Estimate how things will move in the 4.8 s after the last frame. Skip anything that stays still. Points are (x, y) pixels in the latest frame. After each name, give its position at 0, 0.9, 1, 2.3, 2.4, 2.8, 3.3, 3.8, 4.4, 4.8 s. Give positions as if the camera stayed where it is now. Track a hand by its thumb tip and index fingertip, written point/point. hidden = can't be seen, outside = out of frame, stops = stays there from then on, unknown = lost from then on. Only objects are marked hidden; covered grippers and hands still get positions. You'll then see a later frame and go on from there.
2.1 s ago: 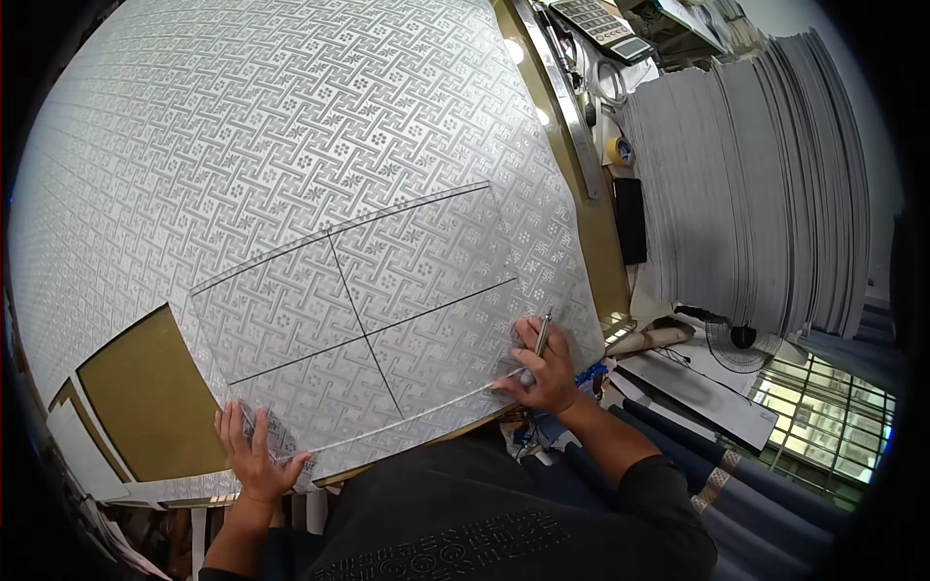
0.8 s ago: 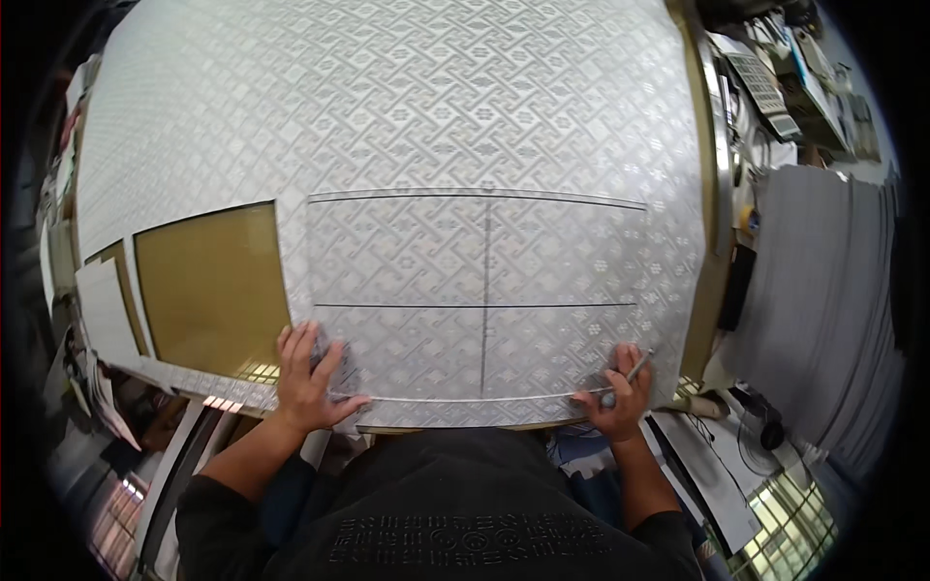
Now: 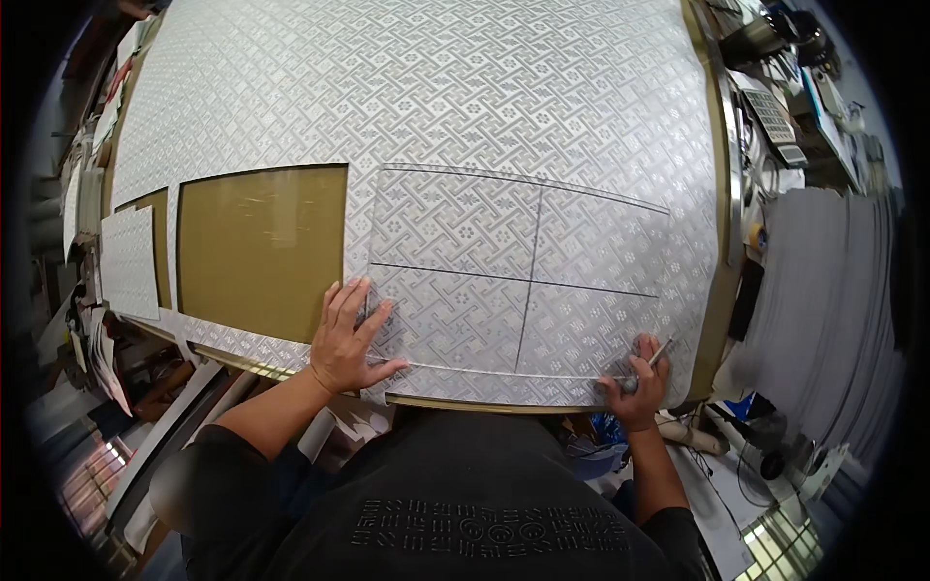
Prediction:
gray-handled craft knife: (652, 362) (647, 340) (647, 342) (652, 387) (652, 385) (645, 392) (676, 225) (681, 217) (688, 198) (595, 166)
left hand: (404, 359)/(390, 303) (475, 313)/(507, 297) (492, 315)/(543, 296) (495, 315)/(605, 283) (497, 314)/(606, 284) (498, 317)/(606, 283) (500, 327)/(605, 294) (504, 327)/(608, 294) (502, 327)/(595, 295) (492, 321)/(587, 279)
right hand: (602, 379)/(632, 359) (596, 363)/(629, 345) (595, 364)/(628, 345) (649, 383)/(653, 379) (649, 381)/(655, 377) (641, 381)/(649, 378) (666, 220)/(675, 221) (674, 215)/(681, 212) (679, 209)/(681, 199) (592, 177)/(593, 166)

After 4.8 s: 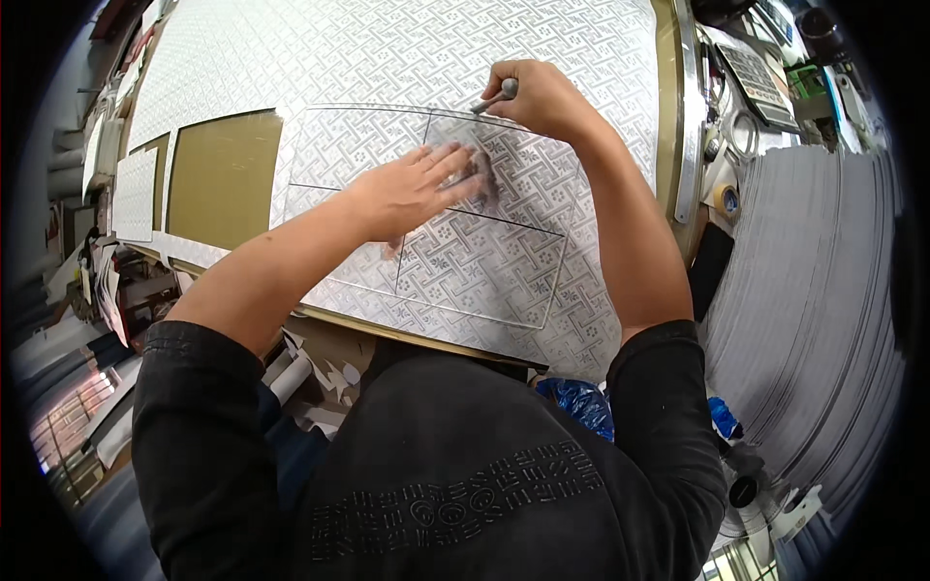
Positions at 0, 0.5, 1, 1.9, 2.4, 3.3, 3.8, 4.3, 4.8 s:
gray-handled craft knife: (496, 97) (463, 95) (339, 86) (310, 86) (259, 204) (580, 340) (575, 326) (571, 326) (446, 306)
left hand: (389, 246)/(489, 213) (431, 213)/(476, 176) (469, 198)/(489, 168) (460, 224)/(493, 173) (489, 196)/(492, 156) (396, 234)/(457, 148) (399, 237)/(449, 144) (396, 238)/(446, 146) (401, 247)/(446, 143)
right hand: (491, 108)/(495, 98) (447, 105)/(452, 95) (333, 97)/(337, 89) (311, 96)/(309, 93) (266, 213)/(258, 210) (576, 339)/(581, 327) (565, 332)/(570, 320) (561, 332)/(563, 322) (438, 306)/(437, 299)

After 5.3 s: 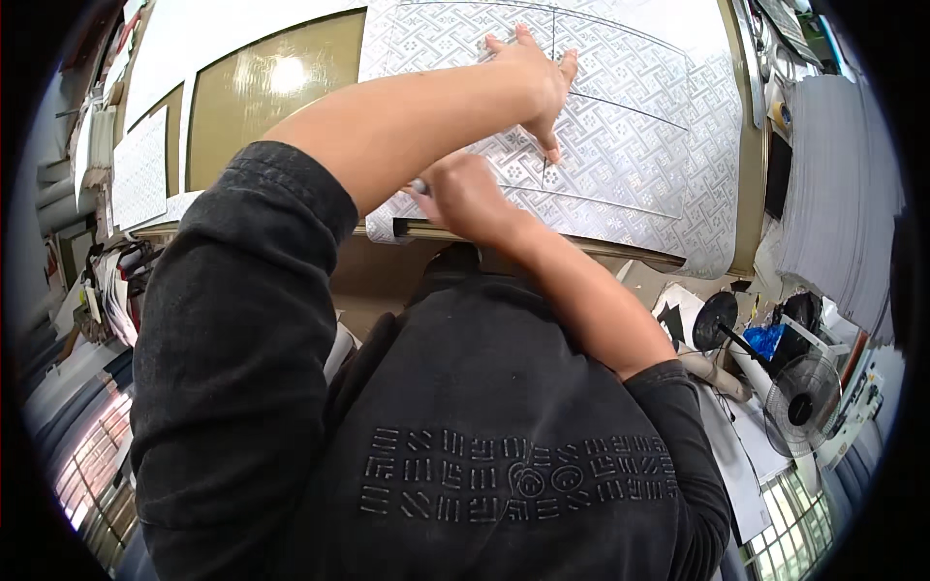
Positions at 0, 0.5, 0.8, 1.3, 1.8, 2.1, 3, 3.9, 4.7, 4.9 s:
gray-handled craft knife: (418, 186) (513, 248) (597, 257) (668, 226) (695, 186) (680, 187) (683, 188) (612, 139) (546, 64) (653, 161)
clear acrylic template with cross lines: (552, 92) (552, 92) (552, 92) (552, 92) (540, 89) (537, 90) (546, 103) (492, 52) outside outside
silver patterned rectangular panel: hidden hidden hidden hidden hidden hidden hidden (525, 113) (525, 113) (509, 96)
left hand: (548, 160)/(572, 50) (551, 170)/(568, 57) (547, 163)/(564, 50) (500, 201)/(515, 167) (378, 145)/(354, 123) (385, 147)/(363, 123) (406, 175)/(384, 149) (322, 77)/(321, 78) (391, 143)/(371, 112) (376, 121)/(370, 103)
right hand: (421, 190)/(413, 175) (508, 253)/(501, 237) (579, 263)/(583, 256) (648, 226)/(652, 215) (670, 188)/(680, 177) (652, 193)/(666, 179) (622, 209)/(659, 181) (546, 169)/(585, 136) (511, 88)/(521, 64) (614, 157)/(632, 143)

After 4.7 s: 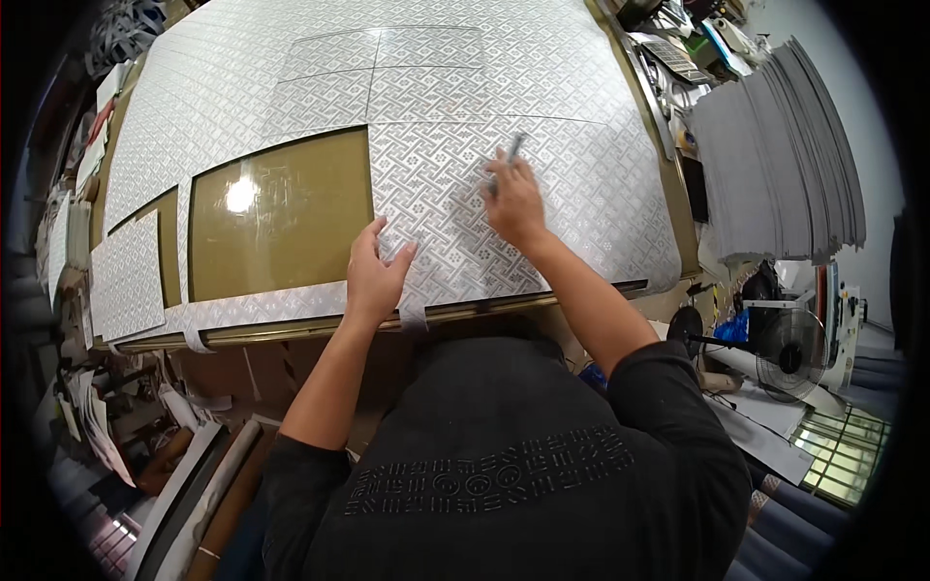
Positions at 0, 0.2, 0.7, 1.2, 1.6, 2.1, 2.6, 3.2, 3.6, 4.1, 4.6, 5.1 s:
gray-handled craft knife: (507, 161) (599, 213) (637, 236) (641, 233) (656, 250) (641, 298) (642, 287) (667, 296) (669, 314) (686, 301) (602, 286) (470, 268)
silver patterned rectangular panel: (487, 203) (473, 194) (485, 182) (476, 194) (298, 222) (311, 218) stops
left hand: (400, 246)/(374, 221) (380, 229)/(367, 214) (388, 204)/(374, 183) (375, 226)/(370, 221) (221, 266)/(205, 253) (598, 299)/(618, 278) (597, 289)/(615, 271) (598, 288)/(616, 262) (583, 319)/(607, 300) (574, 335)/(587, 322) (478, 378)/(481, 363) (330, 401)/(314, 383)
right hand: (483, 186)/(489, 165) (569, 221)/(580, 206) (618, 240)/(631, 226) (622, 239)/(631, 225) (642, 256)/(647, 249) (638, 296)/(641, 289) (635, 282)/(642, 275) (660, 293)/(664, 288) (659, 313)/(666, 304) (672, 296)/(679, 286) (580, 294)/(583, 287) (445, 284)/(452, 268)

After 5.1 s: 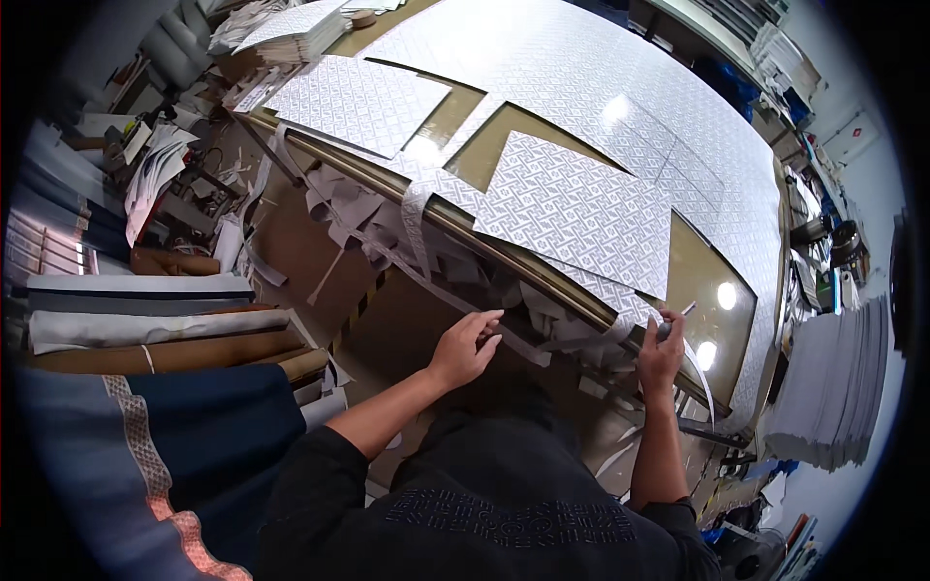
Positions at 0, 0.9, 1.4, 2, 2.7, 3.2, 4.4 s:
gray-handled craft knife: (674, 321) (681, 272) (517, 167) (425, 123) (436, 97) (458, 95) (433, 131)
silver patterned rectangular panel: (578, 214) (567, 217) (401, 124) (348, 102) (340, 77) (355, 64) (294, 22)
thin stack of silver patterned panels: (357, 103) (357, 103) (357, 103) (335, 96) (332, 65) (344, 50) (292, 23)
left hand: (498, 336)/(501, 312) (501, 185)/(486, 175) (350, 107)/(343, 104) (311, 94)/(303, 91) (288, 74)/(286, 74) (284, 61)/(288, 50) (273, 33)/(276, 35)
right hand: (651, 320)/(662, 314) (666, 261)/(681, 264) (490, 166)/(513, 157) (409, 125)/(432, 117) (418, 96)/(443, 89) (439, 92)/(460, 84) (418, 139)/(430, 125)

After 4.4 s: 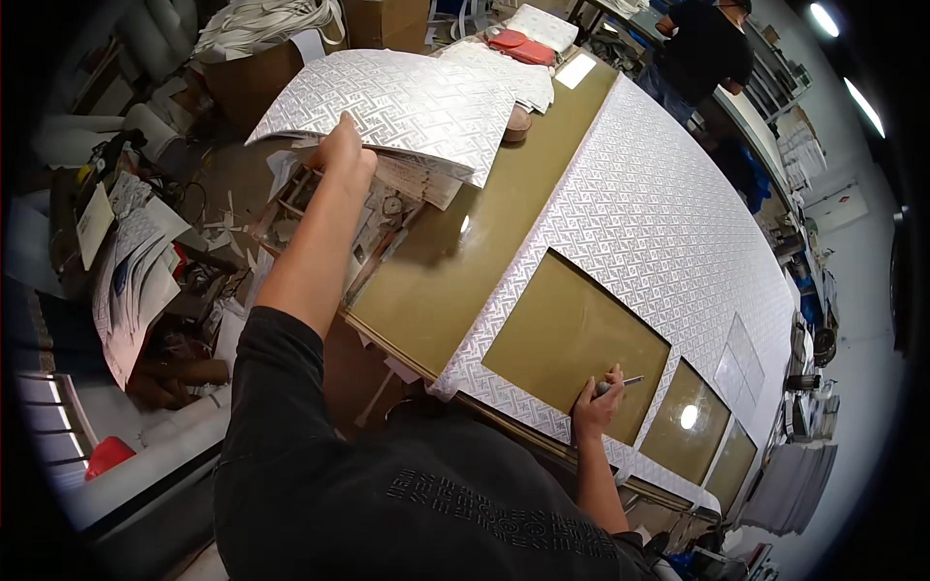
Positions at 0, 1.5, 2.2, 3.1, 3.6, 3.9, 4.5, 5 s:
gray-handled craft knife: (615, 385) (602, 385) (633, 521) (696, 481) (715, 441) (717, 441) (715, 452) (712, 462)
large silver patterned sheet: (676, 240) (676, 240) (739, 350) (745, 336) (744, 337) (738, 325) (721, 298) (708, 308)
left hand: (349, 112)/(348, 110) (507, 335)/(516, 312) (572, 430)/(584, 411) (630, 356)/(621, 353) (614, 356)/(592, 355) (629, 370)/(610, 369) (636, 400)/(620, 406) (627, 407)/(615, 415)
right hand: (591, 381)/(610, 373) (582, 384)/(597, 377) (611, 518)/(619, 521) (683, 480)/(691, 479) (707, 438)/(713, 437) (703, 436)/(715, 435) (705, 448)/(711, 447) (703, 457)/(709, 456)

